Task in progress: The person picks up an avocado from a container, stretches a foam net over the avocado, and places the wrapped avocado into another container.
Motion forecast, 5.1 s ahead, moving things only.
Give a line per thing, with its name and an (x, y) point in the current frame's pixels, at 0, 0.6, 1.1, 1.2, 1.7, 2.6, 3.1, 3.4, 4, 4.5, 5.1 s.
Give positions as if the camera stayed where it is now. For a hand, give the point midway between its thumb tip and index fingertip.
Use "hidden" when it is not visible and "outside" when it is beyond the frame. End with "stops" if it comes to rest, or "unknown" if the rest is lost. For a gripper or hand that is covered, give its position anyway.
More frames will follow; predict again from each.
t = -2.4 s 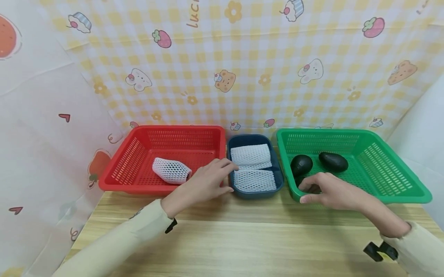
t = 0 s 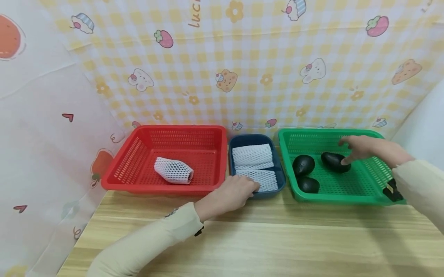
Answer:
dark avocado: (336, 162) (336, 162) (334, 163) (334, 163) (335, 161) (334, 147) (323, 143) (314, 144) (296, 164) (281, 192) (270, 214)
right hand: (340, 155) (334, 153) (327, 159) (328, 160) (331, 160) (332, 148) (319, 145) (312, 147) (294, 167) (278, 193) (269, 216)

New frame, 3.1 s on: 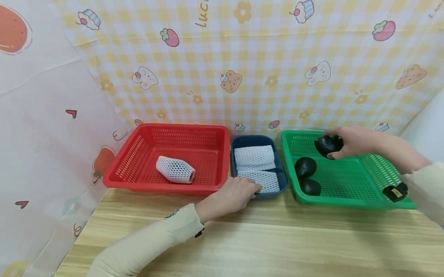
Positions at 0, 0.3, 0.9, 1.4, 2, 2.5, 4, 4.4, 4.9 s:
dark avocado: (329, 145) (321, 147) (304, 167) (289, 194) (276, 216) (270, 224) stops
left hand: (254, 198) (254, 197) (254, 197) (255, 197) (255, 196) (254, 197) (258, 187) (257, 185) (258, 182)
right hand: (323, 148) (315, 149) (298, 169) (282, 195) (272, 217) (268, 226) stops

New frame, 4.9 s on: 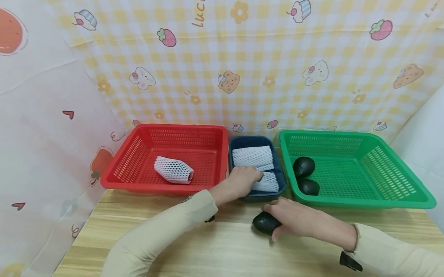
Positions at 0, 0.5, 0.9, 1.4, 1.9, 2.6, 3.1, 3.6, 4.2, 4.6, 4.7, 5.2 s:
white foam net sleeve: (262, 182) (263, 176) (265, 176) (256, 170) (253, 167) (255, 164) (265, 160) (255, 159) (242, 167) (249, 165) (246, 162) (246, 162)
left hand: (256, 183) (257, 175) (257, 175) (246, 170) (241, 164) (242, 157) (235, 158) (229, 148) (218, 141) (221, 149) stops
right hand: (267, 228) (266, 227) (268, 224) (269, 203) (277, 177) (268, 174) (282, 162) (270, 164) (261, 199) (272, 181) (274, 180) (267, 218)

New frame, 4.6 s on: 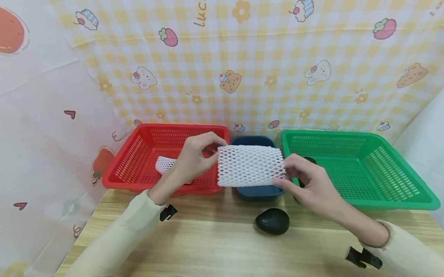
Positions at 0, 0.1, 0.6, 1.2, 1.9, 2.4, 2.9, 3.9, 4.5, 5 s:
dark avocado: (273, 222) (273, 222) (273, 222) (271, 223) (279, 211) (302, 176) (297, 165) (289, 168) (275, 175) (272, 174)
left hand: (223, 150) (222, 149) (223, 150) (224, 151) (224, 154) (222, 153) (223, 154) (250, 172) (264, 176) (259, 173)
right hand: (273, 181) (276, 181) (269, 219) (267, 228) (274, 214) (295, 179) (292, 165) (276, 168) (269, 174) (275, 173)

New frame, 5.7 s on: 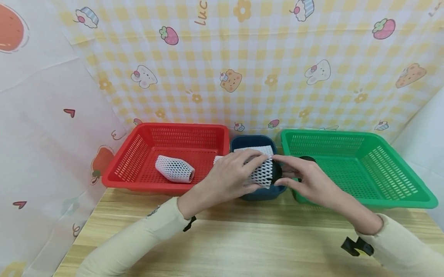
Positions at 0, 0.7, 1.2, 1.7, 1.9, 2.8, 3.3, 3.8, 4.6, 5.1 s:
dark avocado: (266, 172) (262, 170) (258, 169) (257, 169) (255, 169) stops
right hand: (273, 172) (273, 172) (269, 173) (268, 172) (267, 172) (265, 171) (264, 171) (264, 171) (256, 167) (257, 167)

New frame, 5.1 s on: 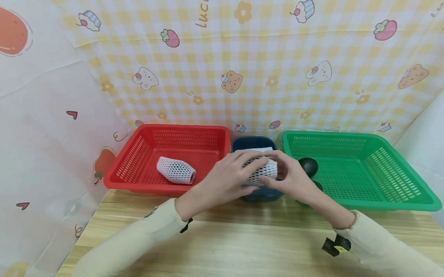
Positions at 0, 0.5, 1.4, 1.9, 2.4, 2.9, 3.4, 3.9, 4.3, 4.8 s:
dark avocado: (253, 169) (251, 168) (240, 169) (224, 164) (209, 159) (192, 155) (177, 157) (191, 166) (201, 172) (202, 177)
white foam net sleeve: (253, 169) (251, 168) (242, 169) (227, 165) (211, 160) (195, 155) (179, 157) (193, 167) (203, 173) (204, 177)
left hand: (262, 177) (250, 177) (243, 174) (229, 167) (212, 162) (196, 156) (181, 159) (193, 170) (205, 173) (202, 171)
right hand: (258, 168) (257, 168) (265, 170) (293, 182) (301, 202) (305, 203) stops

